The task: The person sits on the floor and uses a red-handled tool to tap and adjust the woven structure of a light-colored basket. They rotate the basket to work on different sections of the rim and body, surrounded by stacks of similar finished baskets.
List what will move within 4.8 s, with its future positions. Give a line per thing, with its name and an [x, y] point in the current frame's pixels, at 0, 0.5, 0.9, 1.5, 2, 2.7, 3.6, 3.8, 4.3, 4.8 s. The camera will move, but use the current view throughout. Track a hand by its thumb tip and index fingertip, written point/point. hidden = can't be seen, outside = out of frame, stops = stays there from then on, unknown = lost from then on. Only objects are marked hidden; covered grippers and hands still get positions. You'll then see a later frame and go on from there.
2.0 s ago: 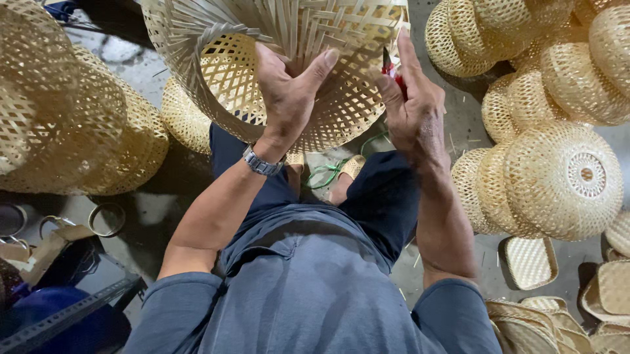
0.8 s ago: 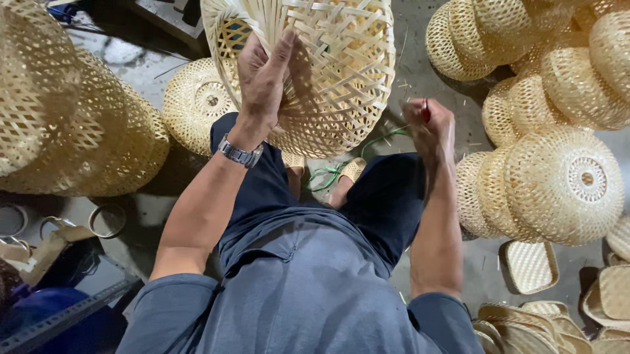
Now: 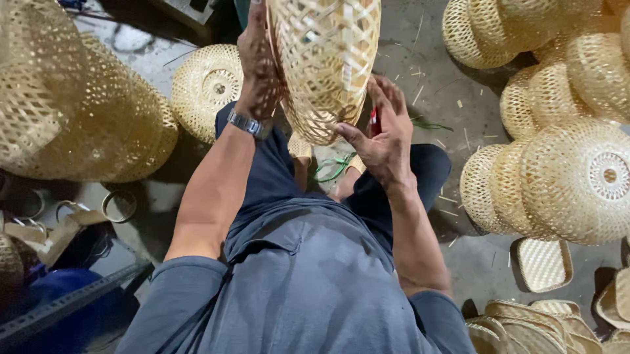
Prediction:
round woven bamboo basket: [323, 49] [332, 62] [338, 68] [336, 70] [337, 71] [327, 32] [352, 75] [359, 104] [346, 153] [350, 162]
red-handled knife tool: [375, 120] [362, 121] [376, 118] [402, 110] [407, 115] [408, 111] [456, 136] [478, 151] [461, 173] [465, 183]
left hand: [268, 14]/outside [274, 16]/[307, 17] [280, 21]/[300, 33] [282, 22]/[299, 27] [290, 26]/[307, 39] [299, 21]/[307, 36] [333, 35]/[315, 53] [353, 47]/[348, 70] [386, 66]/[368, 88] [364, 168]/[384, 115]
right hand: [334, 129]/[369, 77] [326, 138]/[349, 80] [329, 133]/[361, 84] [364, 101]/[377, 94] [368, 110]/[382, 108] [369, 105]/[382, 102] [428, 122]/[434, 112] [426, 149]/[483, 98] [404, 187]/[454, 123] [408, 198]/[454, 124]

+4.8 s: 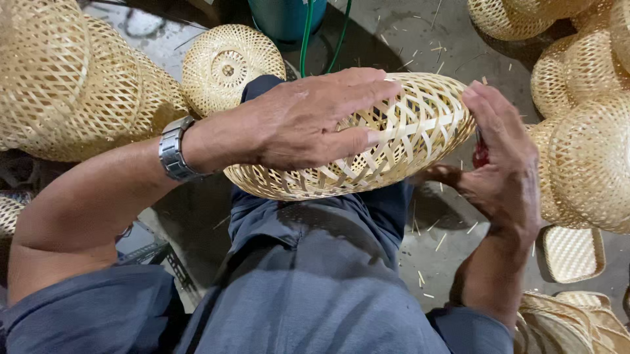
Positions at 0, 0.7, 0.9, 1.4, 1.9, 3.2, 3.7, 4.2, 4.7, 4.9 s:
round woven bamboo basket: [354, 135] [356, 135] [354, 135] [340, 136] [331, 133] [339, 131] [336, 129] [331, 128] stops
red-handled knife tool: [480, 154] [441, 163] [444, 167] [419, 138] [406, 122] [408, 125] [408, 152] [414, 150] [408, 146] [411, 140]
left hand: [368, 139]/[390, 80] [357, 149]/[379, 96] [357, 147]/[379, 91] [363, 147]/[372, 83] [351, 156]/[357, 126] [352, 164]/[346, 132] [358, 164]/[358, 134] [361, 160]/[349, 130] [356, 160]/[355, 128] [355, 161]/[352, 130]
right hand: [418, 173]/[469, 89] [425, 178]/[435, 117] [414, 185]/[419, 123] [414, 156]/[384, 125] [403, 151]/[365, 110] [403, 145]/[371, 113] [406, 134]/[381, 110] [403, 130]/[382, 110] [394, 122]/[378, 105] [403, 128]/[381, 109]

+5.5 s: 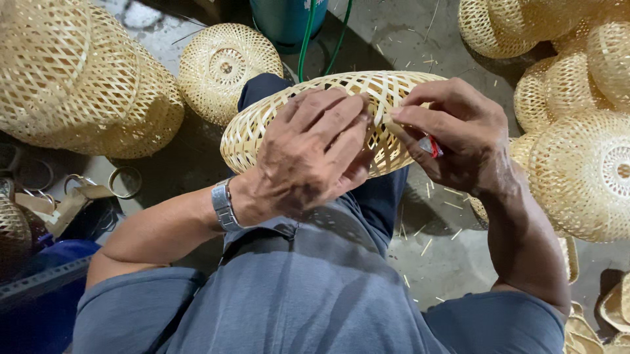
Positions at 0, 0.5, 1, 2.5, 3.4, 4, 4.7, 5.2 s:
round woven bamboo basket: [343, 126] [344, 126] [346, 126] [311, 60] [359, 22] [392, 55] [377, 65] [367, 81]
red-handled knife tool: [431, 146] [432, 148] [418, 148] hidden [418, 102] [441, 96] [431, 97] [429, 95]
left hand: [363, 157]/[360, 119] [378, 144]/[373, 110] [373, 146]/[369, 118] outside outside [380, 98]/[385, 31] [368, 107]/[367, 59] [373, 115]/[353, 66]
right hand: [395, 129]/[397, 114] [395, 130]/[399, 116] [403, 143]/[391, 117] [374, 139]/[381, 127] [396, 82]/[409, 65] [427, 87]/[429, 66] [415, 89]/[418, 72] [414, 89]/[412, 76]

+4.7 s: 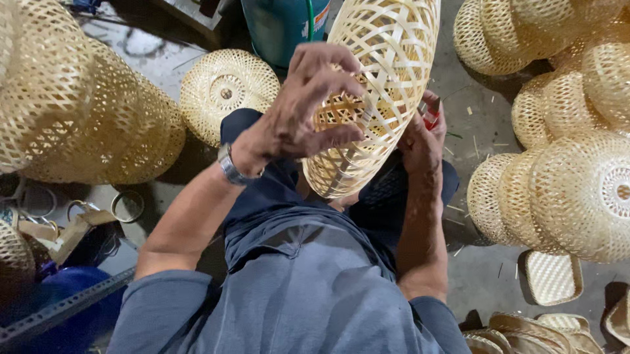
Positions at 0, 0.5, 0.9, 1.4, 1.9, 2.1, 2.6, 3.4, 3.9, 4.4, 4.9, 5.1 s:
round woven bamboo basket: [374, 90] [365, 105] [376, 92] [403, 65] [397, 65] [401, 57] [408, 80] [383, 79] [383, 70] [381, 66] [385, 47] [388, 50]
red-handled knife tool: [429, 118] [427, 115] [439, 119] [459, 115] [434, 126] [422, 133] [425, 126] [429, 115] [421, 122] [416, 136] [426, 131] [414, 132]
left hand: [364, 136]/[362, 90] [370, 143]/[350, 94] [341, 113]/[337, 56] [342, 124]/[338, 59] [343, 121]/[319, 45] [347, 141]/[326, 61] [317, 46]/[334, 49] [329, 49]/[346, 58] [327, 64]/[338, 41] [321, 77]/[333, 39] [298, 38]/[327, 11] [334, 62]/[330, 12]
right hand: [413, 111]/[415, 93] [412, 110]/[410, 97] [418, 108]/[422, 92] [436, 103]/[464, 80] [405, 112]/[455, 81] [436, 113]/[443, 94] [433, 107]/[423, 87] [417, 111]/[417, 81] [404, 117]/[424, 75] [390, 141]/[416, 81] [401, 139]/[449, 75] [389, 131]/[430, 74]

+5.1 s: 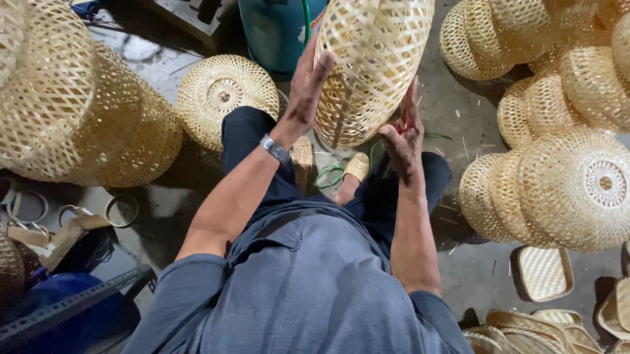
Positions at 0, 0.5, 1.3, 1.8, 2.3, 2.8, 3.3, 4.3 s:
round woven bamboo basket: [372, 54] [370, 58] [376, 58] [330, 75] [251, 119] [249, 125] [257, 128] [267, 134]
red-handled knife tool: [401, 129] [389, 131] [397, 126] [396, 109] [285, 126] [275, 136] [280, 140] [266, 96]
left hand: [324, 65]/[317, 22] [351, 107]/[329, 47] [361, 118]/[319, 29] [247, 68]/[269, 52] [156, 118]/[178, 106] [253, 128]/[223, 71] [260, 135]/[233, 84] [258, 136]/[234, 101]
right hand: [377, 128]/[412, 76] [370, 133]/[409, 84] [378, 123]/[416, 76] [357, 117]/[391, 75] [264, 155]/[271, 111] [252, 163]/[260, 118] [259, 165]/[266, 123] [252, 104]/[258, 88]

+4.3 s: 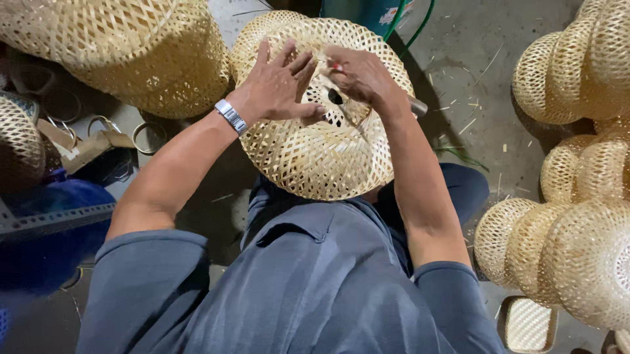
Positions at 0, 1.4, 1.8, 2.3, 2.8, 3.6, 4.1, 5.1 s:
round woven bamboo basket: [327, 108] [329, 96] [403, 50] [440, 66] [428, 54] [448, 95] [450, 88] [441, 94]
red-handled knife tool: [340, 69] [363, 97] [450, 95] [478, 130] [429, 176] [427, 171] [457, 169] [471, 167]
left hand: [319, 107]/[305, 62] [272, 70]/[250, 27] [376, 74]/outside outside/[399, 23] [379, 20]/[380, 45] [398, 46]/[423, 47] [408, 46]/[404, 65] [417, 36]/[405, 54]
right hand: [324, 72]/[334, 57] [335, 119]/[356, 90] [414, 82]/[424, 79] [450, 132]/[465, 99] [444, 150]/[424, 143] [445, 152]/[426, 151] [456, 163]/[435, 167] [465, 168]/[480, 146]

